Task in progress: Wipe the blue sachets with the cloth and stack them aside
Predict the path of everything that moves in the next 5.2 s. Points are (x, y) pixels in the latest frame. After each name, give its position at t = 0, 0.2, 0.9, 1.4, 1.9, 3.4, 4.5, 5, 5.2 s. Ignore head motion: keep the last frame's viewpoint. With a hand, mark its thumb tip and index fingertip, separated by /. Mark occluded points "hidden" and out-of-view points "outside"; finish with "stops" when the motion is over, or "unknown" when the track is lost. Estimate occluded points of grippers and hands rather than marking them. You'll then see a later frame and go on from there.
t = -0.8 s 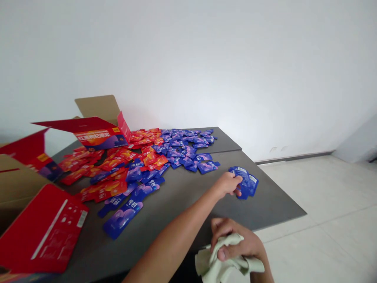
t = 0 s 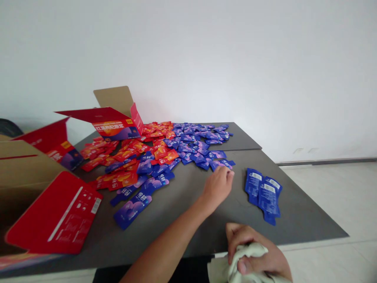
white cloth: (242, 265) (241, 266) (242, 256) (244, 263) (242, 270) (175, 212) (177, 202) (177, 195) (167, 244)
blue sachet: (223, 164) (223, 164) (224, 162) (224, 165) (190, 224) (173, 226) (173, 218) (174, 217) (174, 209)
left hand: (231, 173)/(230, 174) (215, 171)/(214, 168) (232, 170)/(229, 164) (221, 159)/(220, 161) (184, 213)/(185, 198) (171, 258)/(175, 249) (170, 256)/(173, 250) stops
right hand: (241, 273)/(228, 261) (241, 273)/(228, 261) (243, 275)/(229, 260) (243, 270)/(231, 256) (242, 261)/(231, 252) (176, 214)/(167, 206) (175, 205)/(170, 195) (174, 198)/(171, 190) (168, 241)/(161, 228)

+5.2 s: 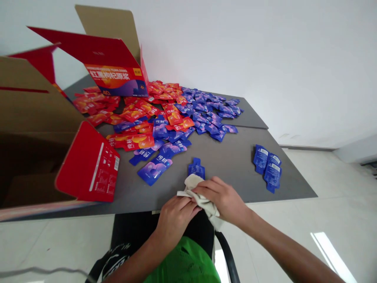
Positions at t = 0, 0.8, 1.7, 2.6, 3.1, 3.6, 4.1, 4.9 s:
white cloth: (200, 198) (201, 165) (201, 194) (197, 163) (198, 186) (226, 166) (237, 182) (235, 184)
blue sachet: (196, 173) (196, 180) (194, 170) (194, 178) (192, 172) (195, 178) (195, 181) (198, 178)
left hand: (198, 206)/(199, 204) (200, 207)/(199, 204) (200, 207)/(200, 203) (201, 207)/(198, 205) (201, 207)/(198, 203) (200, 177)/(200, 169) (198, 168)/(192, 155) (201, 211)/(206, 202)
right hand: (200, 196)/(193, 186) (199, 167)/(196, 161) (201, 191)/(193, 182) (196, 164)/(193, 158) (198, 188)/(190, 180) (224, 161)/(224, 156) (240, 174)/(239, 170) (236, 175)/(234, 171)

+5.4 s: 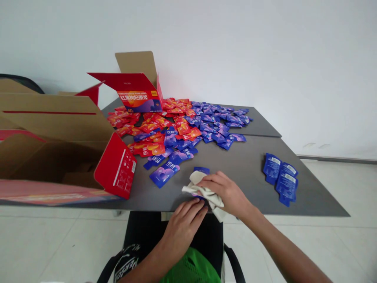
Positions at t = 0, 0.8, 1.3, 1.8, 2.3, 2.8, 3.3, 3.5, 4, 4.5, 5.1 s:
white cloth: (204, 193) (205, 172) (205, 179) (204, 188) (200, 195) (203, 197) (206, 184) (204, 188) (204, 198) (207, 179) (208, 171)
blue sachet: (200, 183) (200, 185) (200, 187) (199, 183) (200, 175) (200, 175) (199, 185) (200, 182) (200, 176) (200, 184) (200, 182)
right hand: (206, 192)/(199, 186) (207, 176)/(200, 169) (205, 180)/(199, 173) (204, 188)/(197, 179) (202, 194)/(194, 188) (207, 196)/(197, 188) (207, 186)/(199, 178) (205, 191)/(197, 183) (206, 199)/(198, 190) (205, 183)/(199, 173) (207, 173)/(201, 164)

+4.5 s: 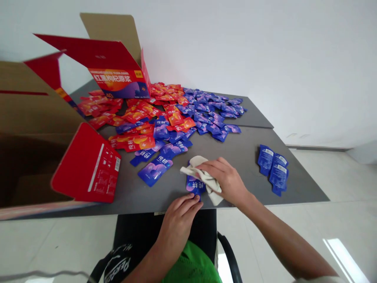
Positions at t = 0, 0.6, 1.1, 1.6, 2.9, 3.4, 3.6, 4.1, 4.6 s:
white cloth: (203, 176) (204, 167) (200, 165) (241, 180) (241, 179) (206, 178) (218, 171) (220, 169) (207, 177)
blue sachet: (196, 181) (196, 179) (195, 179) (196, 176) (205, 181) (198, 184) (202, 182) (204, 180) (198, 183)
left hand: (195, 210)/(203, 204) (194, 209)/(204, 204) (194, 209)/(203, 204) (204, 188)/(197, 172) (194, 214)/(198, 202) (193, 210)/(196, 199) (193, 211)/(196, 200) (193, 209)/(195, 200) (192, 208)/(195, 199)
right hand: (202, 180)/(195, 170) (203, 169)/(197, 159) (200, 167)/(196, 160) (244, 171)/(242, 166) (240, 171)/(237, 166) (208, 180)/(200, 170) (216, 172)/(211, 161) (220, 169)/(215, 160) (211, 177)/(203, 167)

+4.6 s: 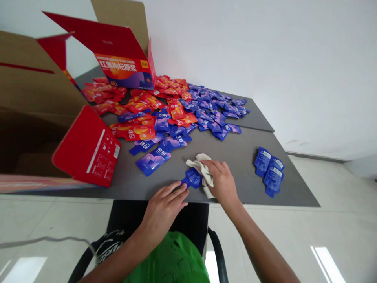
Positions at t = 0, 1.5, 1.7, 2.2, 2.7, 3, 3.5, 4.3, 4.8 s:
white cloth: (203, 171) (238, 171) (237, 172) (240, 216) (244, 220) (254, 219) (251, 218) (247, 214) (248, 212)
blue sachet: (194, 177) (202, 173) (201, 173) (225, 145) (278, 170) (266, 165) (267, 166) (266, 170) (266, 170)
left hand: (186, 199)/(190, 192) (193, 177)/(191, 165) (193, 177)/(193, 171) (231, 149)/(219, 158) (287, 171)/(279, 174) (270, 168)/(266, 172) (266, 175)/(264, 158) (234, 142)/(232, 135) (229, 141)/(223, 135)
right hand: (207, 173)/(201, 162) (243, 164)/(241, 160) (242, 165)/(238, 160) (237, 217)/(227, 204) (248, 226)/(229, 212) (252, 229)/(233, 215) (254, 233)/(234, 215) (253, 229)/(236, 216) (251, 229)/(231, 215)

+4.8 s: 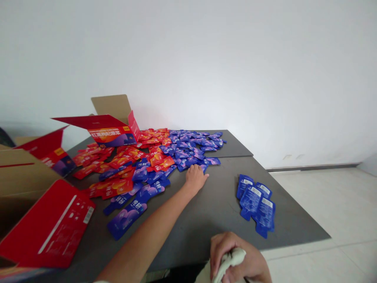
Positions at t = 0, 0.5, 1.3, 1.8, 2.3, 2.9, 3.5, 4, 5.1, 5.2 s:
white cloth: (227, 267) (225, 279) (222, 276) (206, 225) (188, 202) (190, 201) (188, 202) (187, 195) (191, 196) (190, 202)
blue sachet: (201, 168) (199, 168) (182, 224) (179, 226) (178, 227) (178, 227) (177, 227) (178, 226) (178, 224) (179, 227)
left hand: (207, 175)/(201, 170) (207, 172)/(203, 167) (178, 230)/(175, 206) (174, 266)/(183, 256) (175, 264)/(181, 255) stops
right hand: outside/(210, 278) outside/(212, 275) (221, 278)/(213, 265) (203, 211)/(202, 206) (189, 203)/(182, 194) (190, 202)/(184, 193) (187, 203)/(182, 193) (188, 196)/(181, 188) (193, 202)/(184, 193) (190, 205)/(182, 194)

